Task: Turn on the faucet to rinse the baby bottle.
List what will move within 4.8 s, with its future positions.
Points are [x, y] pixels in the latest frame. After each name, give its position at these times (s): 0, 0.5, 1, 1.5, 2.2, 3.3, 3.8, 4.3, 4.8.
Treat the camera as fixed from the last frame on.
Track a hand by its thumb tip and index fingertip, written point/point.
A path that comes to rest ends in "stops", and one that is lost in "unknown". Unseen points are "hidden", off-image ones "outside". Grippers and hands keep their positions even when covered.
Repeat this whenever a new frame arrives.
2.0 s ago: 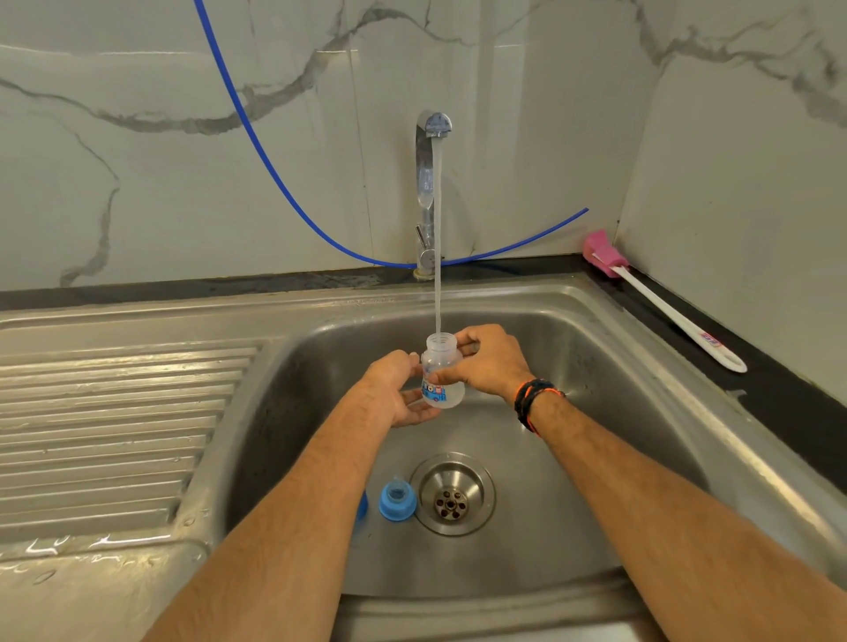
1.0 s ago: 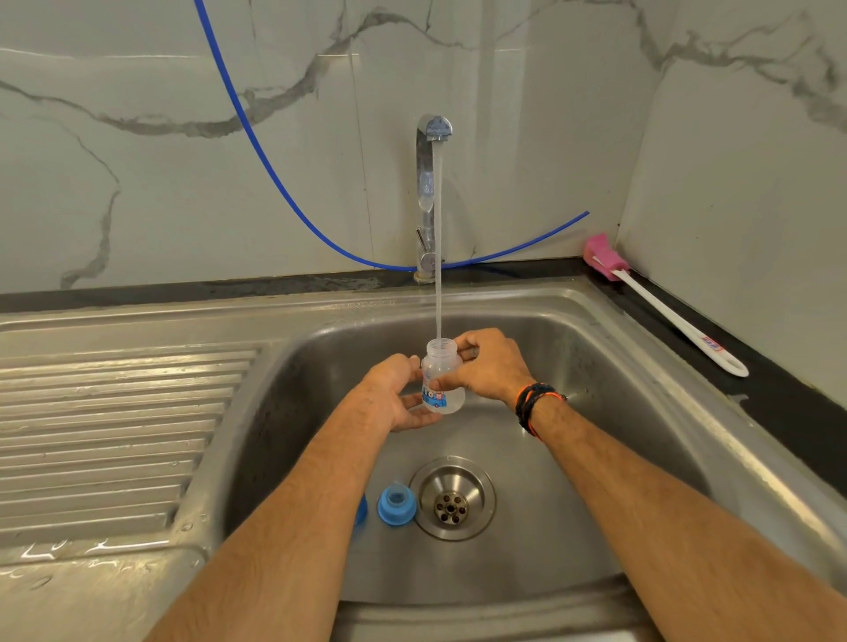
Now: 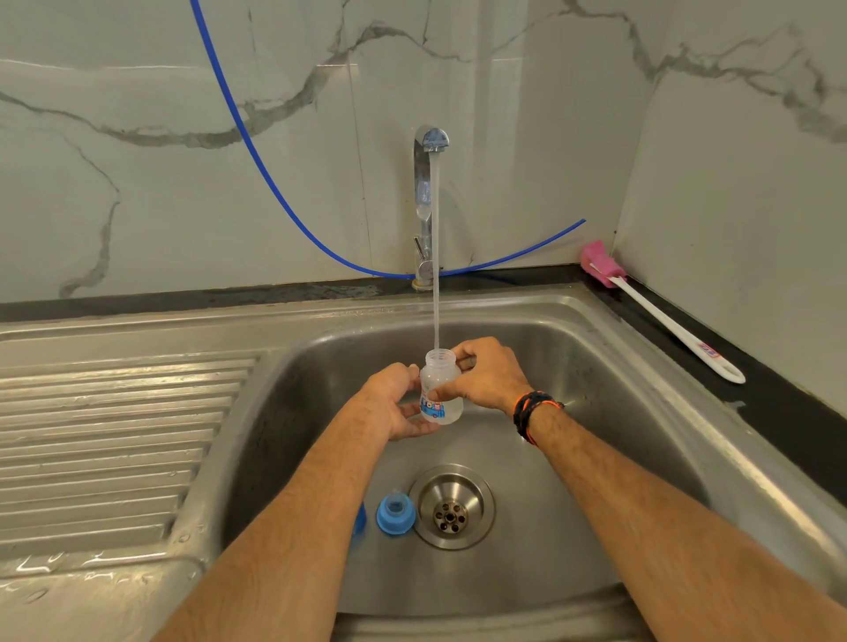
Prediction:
clear baby bottle: [441, 388] [440, 387] [478, 349] [425, 392] [428, 419] [443, 370] [445, 365] [475, 364] [474, 355]
left hand: [418, 374]/[427, 382] [418, 373]/[428, 383] [413, 368]/[426, 384] [425, 379]/[436, 397] [458, 415]/[426, 376] [407, 377]/[416, 405] [401, 372]/[414, 387] [404, 370]/[416, 384] [411, 368]/[423, 386]
right hand: [430, 397]/[444, 367] [428, 395]/[444, 364] [462, 357]/[483, 326] [428, 381]/[444, 354] [444, 364]/[467, 359] [425, 375]/[448, 345] [426, 369]/[448, 339] [457, 364]/[478, 340] [458, 363]/[477, 335]

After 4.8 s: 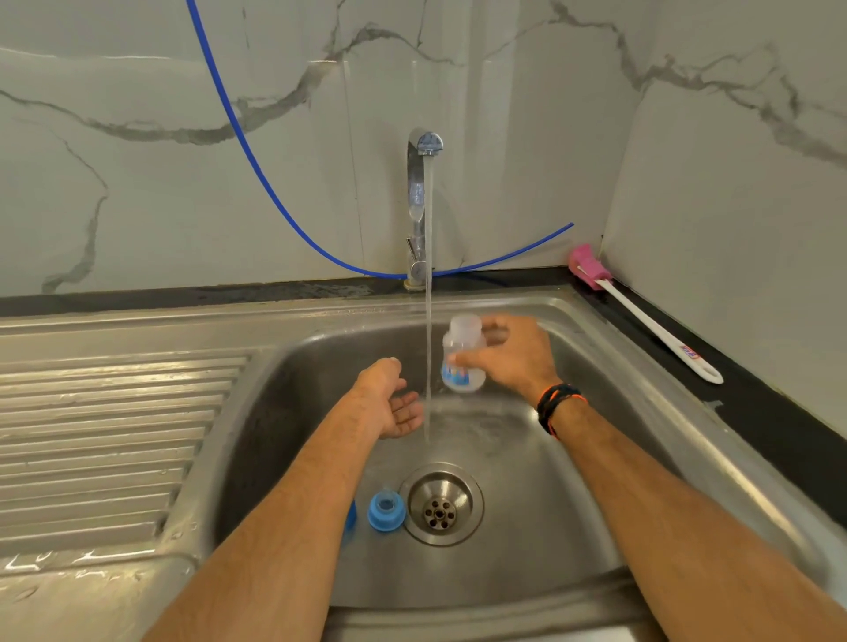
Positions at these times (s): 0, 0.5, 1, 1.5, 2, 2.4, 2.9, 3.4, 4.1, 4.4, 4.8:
clear baby bottle: [464, 355] [424, 384] [419, 425] [404, 405] [234, 325] [265, 375] [260, 385] [121, 366] [127, 377] [151, 363] [154, 363]
left hand: [402, 368]/[414, 385] [418, 366]/[434, 386] [444, 419]/[420, 395] [428, 400]/[402, 379] [273, 324]/[229, 275] [311, 371]/[268, 315] [305, 388]/[257, 332] [172, 355]/[89, 320] [179, 372]/[92, 339] [190, 361]/[129, 346] [196, 368]/[121, 342]
right hand: [449, 363]/[468, 335] [421, 399]/[436, 357] [432, 369]/[461, 357] [428, 378]/[449, 363] [340, 407]/[343, 384] [351, 442]/[355, 410] [347, 446]/[351, 410] [278, 453]/[282, 404] [294, 453]/[299, 405] [300, 455]/[305, 407] [303, 452]/[308, 408]

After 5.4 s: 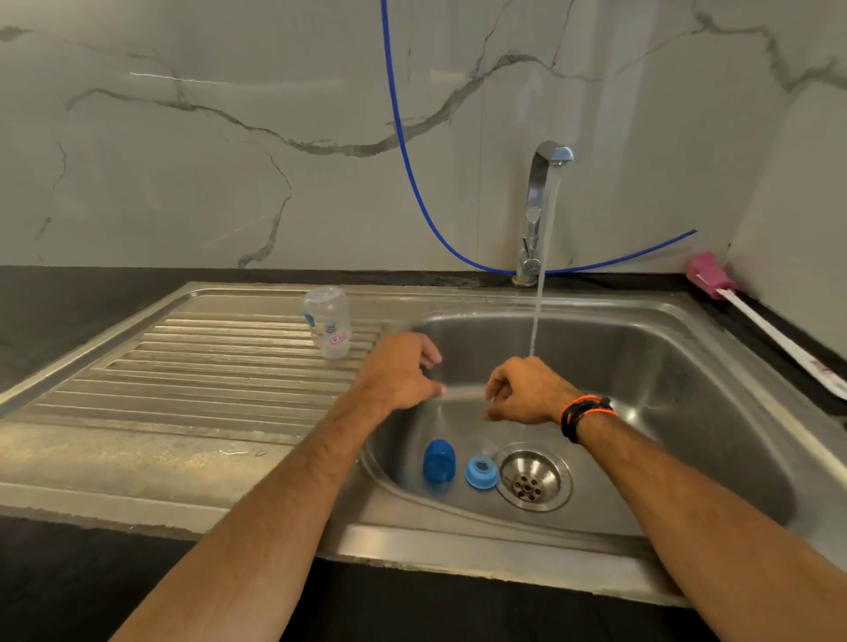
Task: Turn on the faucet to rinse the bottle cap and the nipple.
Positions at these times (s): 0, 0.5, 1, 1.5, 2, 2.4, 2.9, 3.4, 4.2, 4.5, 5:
dark blue bottle cap: [439, 461] [437, 470] [437, 469] [460, 442] [485, 341] [511, 341] [527, 348] [526, 347] [517, 347] [504, 347] [500, 347]
nipple with light blue ring: [482, 471] [481, 472] [496, 440] [506, 402] [538, 334] [558, 338] [558, 331] [555, 321] [560, 341] [541, 336] [535, 341]
left hand: [449, 393]/[440, 360] [448, 480]/[450, 442] [452, 472]/[451, 444] [457, 446]/[464, 425] [482, 335]/[479, 333] [506, 336]/[510, 342] [529, 330]/[534, 340] [517, 325]/[530, 341] [508, 330]/[521, 344] [495, 331]/[503, 342] [492, 330]/[497, 341]
right hand: [483, 416]/[488, 399] [477, 466]/[477, 446] [500, 423]/[500, 418] [515, 389]/[514, 386] [553, 325]/[549, 324] [571, 329]/[568, 329] [572, 321]/[567, 319] [542, 324]/[556, 316] [550, 341]/[544, 321] [532, 348]/[546, 319] [526, 348]/[545, 320]

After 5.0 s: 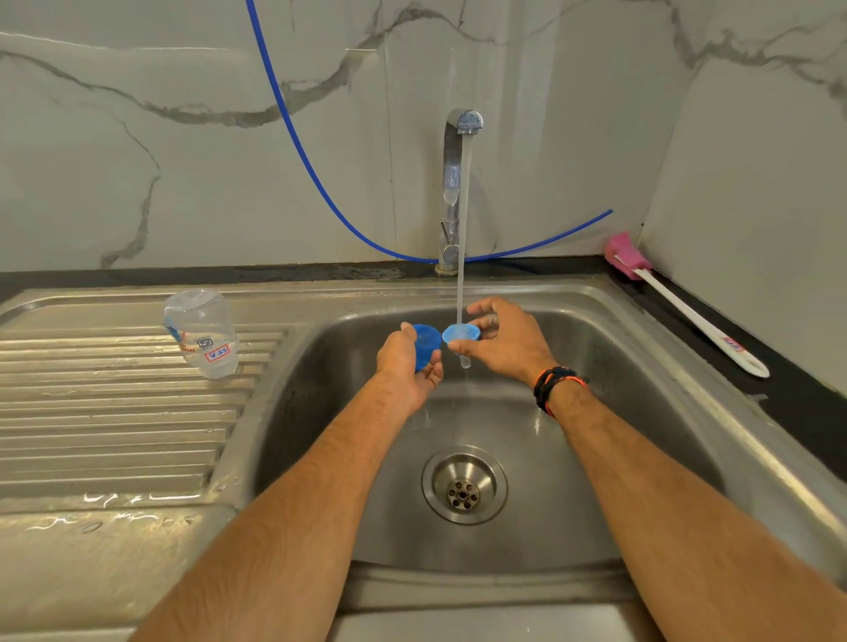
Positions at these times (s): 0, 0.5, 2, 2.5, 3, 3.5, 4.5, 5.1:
dark blue bottle cap: [423, 345] [426, 353] [463, 345] [465, 352] [456, 344] [450, 368] [459, 334] [460, 346]
nipple with light blue ring: [461, 336] [473, 346] [488, 389] [488, 399] [487, 407] [500, 356] [489, 369] [480, 353]
left hand: [412, 327]/[419, 339] [436, 336]/[427, 327] [449, 326]/[470, 335] [452, 325]/[468, 330] [442, 330]/[460, 334] [465, 365]/[444, 344] [477, 332]/[476, 328] [467, 328]/[476, 324]
right hand: [451, 345]/[470, 312] [466, 367]/[470, 319] [471, 383]/[465, 348] [465, 391]/[457, 330] [463, 406]/[443, 349] [484, 372]/[485, 344] [475, 363]/[476, 341] [467, 347]/[465, 344]

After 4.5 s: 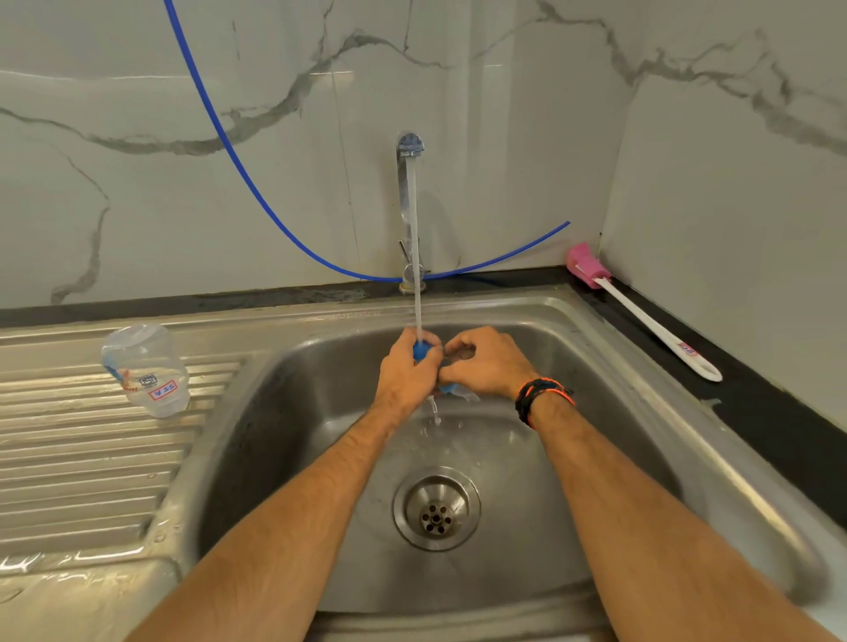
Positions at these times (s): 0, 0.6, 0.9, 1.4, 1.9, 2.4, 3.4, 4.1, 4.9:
dark blue bottle cap: [422, 353] [423, 366] [422, 365] [380, 389] [392, 381] [397, 388] [399, 392] [394, 394] [407, 391]
nipple with light blue ring: [453, 388] [443, 372] [445, 372] [420, 359] [424, 348] [417, 354] [414, 361] [414, 362] [422, 339]
left hand: [440, 350]/[439, 347] [429, 347]/[439, 343] [424, 332]/[437, 337] [390, 350]/[404, 343] [412, 334]/[419, 334] [415, 343]/[407, 359] [417, 354]/[426, 363] [414, 355]/[420, 366] [437, 350]/[427, 337]
right hand: [438, 382]/[439, 359] [430, 366]/[428, 363] [425, 359]/[422, 355] [414, 345]/[428, 358] [425, 321]/[423, 338] [421, 335]/[420, 335] [417, 332]/[409, 343] [416, 329]/[413, 336] [426, 324]/[430, 320]

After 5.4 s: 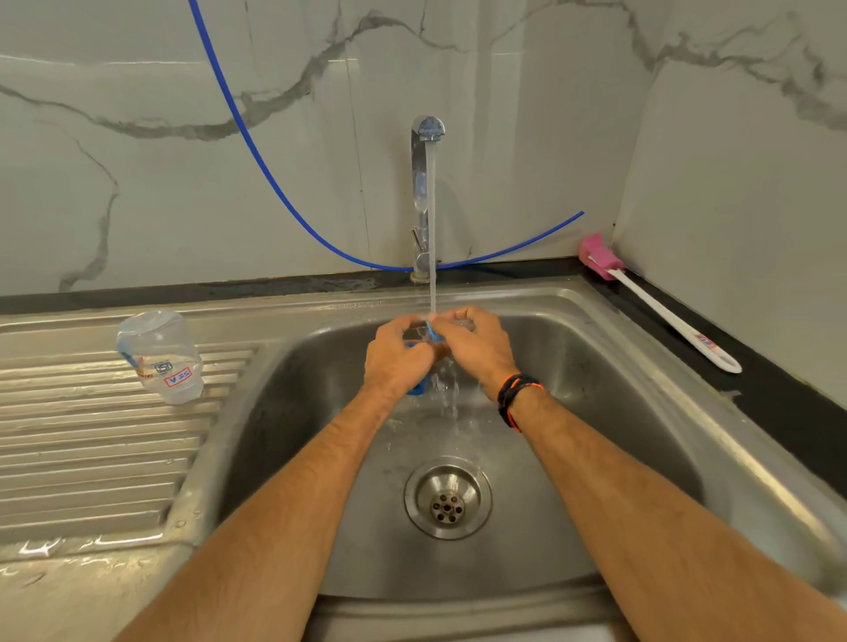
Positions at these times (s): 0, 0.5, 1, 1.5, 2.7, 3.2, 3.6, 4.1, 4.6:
dark blue bottle cap: [418, 380] [416, 375] [425, 362] [419, 364] [427, 385] [397, 389] [369, 415] [350, 459] [328, 455]
nipple with light blue ring: [433, 331] [426, 328] [425, 324] [424, 328] [440, 346] [425, 351] [408, 384] [447, 435] [465, 467]
left hand: [448, 351]/[435, 322] [430, 334]/[433, 341] [416, 321]/[437, 333] [413, 327]/[433, 339] [428, 335]/[450, 368] [430, 332]/[436, 364] [399, 380]/[406, 371] [385, 484]/[374, 451] [366, 507]/[352, 426]
right hand: [431, 314]/[440, 322] [422, 312]/[425, 326] [435, 318]/[432, 312] [433, 323]/[433, 319] [449, 328]/[448, 330] [443, 345]/[432, 337] [397, 378]/[403, 364] [434, 436]/[437, 423] [443, 469]/[452, 436]

